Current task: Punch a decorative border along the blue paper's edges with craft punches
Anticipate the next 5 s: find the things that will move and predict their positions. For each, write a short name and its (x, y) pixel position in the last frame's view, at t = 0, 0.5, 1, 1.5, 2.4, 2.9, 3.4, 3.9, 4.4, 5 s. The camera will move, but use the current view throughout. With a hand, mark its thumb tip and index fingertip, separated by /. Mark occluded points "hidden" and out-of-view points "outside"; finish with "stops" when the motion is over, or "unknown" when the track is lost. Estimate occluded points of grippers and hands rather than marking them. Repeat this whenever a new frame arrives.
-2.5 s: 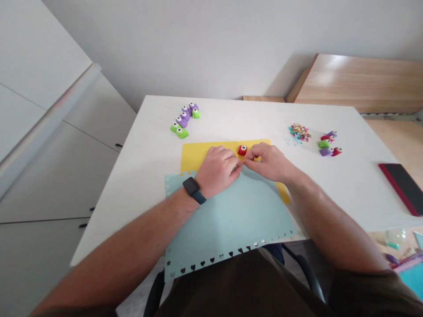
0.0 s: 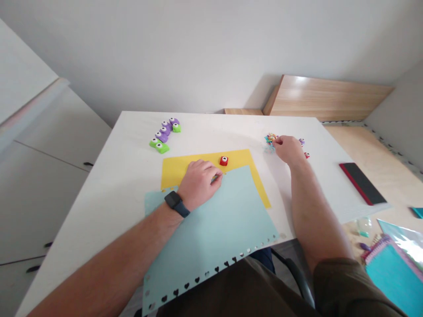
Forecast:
right hand: (275, 144)/(274, 145) (230, 157)/(228, 152) (228, 165)/(221, 162) (229, 165)/(221, 161) (229, 166)/(221, 165) stops

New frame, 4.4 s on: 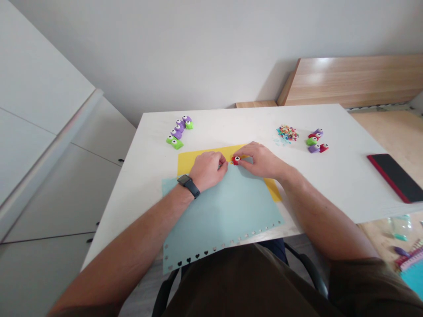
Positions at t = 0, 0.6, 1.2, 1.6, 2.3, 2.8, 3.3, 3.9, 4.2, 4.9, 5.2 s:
left hand: (226, 162)/(224, 165) (226, 162)/(224, 166) (226, 163)/(224, 165) (226, 163)/(224, 166) (226, 163)/(224, 165) (225, 161)/(225, 161) (229, 161)/(235, 157) (228, 166)/(231, 160) (228, 166)/(230, 161) (227, 162)/(235, 155) (229, 164)/(239, 155)

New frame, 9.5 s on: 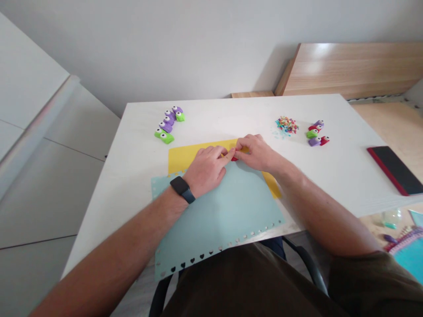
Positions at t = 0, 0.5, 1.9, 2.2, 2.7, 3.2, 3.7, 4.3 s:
small red craft punch: (235, 157) (234, 156) (232, 154) (232, 153) (235, 147) stops
left hand: (223, 165)/(236, 152) (226, 163)/(236, 150) (228, 165)/(230, 148) (228, 166)/(230, 148) (227, 166)/(232, 151) (228, 164)/(231, 162) (230, 165)/(230, 163) (232, 163)/(229, 164)
right hand: (233, 153)/(237, 155) (233, 152)/(236, 155) (234, 155)/(226, 154) (234, 154)/(226, 152) (236, 147)/(231, 145) (237, 147)/(236, 145) (235, 156)/(235, 159) (238, 156)/(237, 160)

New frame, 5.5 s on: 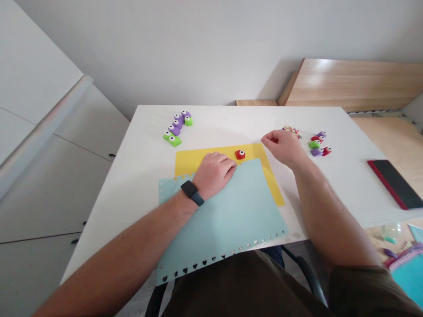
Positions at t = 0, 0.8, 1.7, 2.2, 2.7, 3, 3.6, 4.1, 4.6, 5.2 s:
right hand: (265, 141)/(264, 144) (253, 148)/(250, 144) (244, 155)/(239, 155) stops

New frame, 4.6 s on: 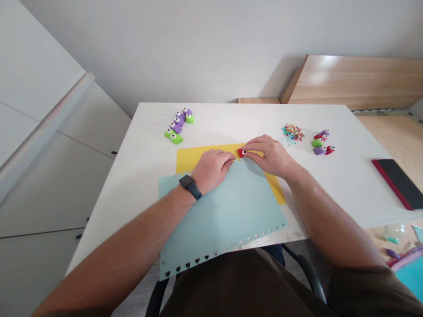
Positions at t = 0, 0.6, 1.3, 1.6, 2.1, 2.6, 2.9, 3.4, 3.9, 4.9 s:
left hand: (233, 161)/(235, 161) (233, 161)/(235, 162) (233, 161)/(235, 162) (233, 161)/(235, 162) (232, 161)/(235, 162) (233, 161)/(235, 162) (231, 161)/(234, 162) (231, 160)/(234, 161) (230, 160)/(234, 161) (237, 154)/(245, 154)

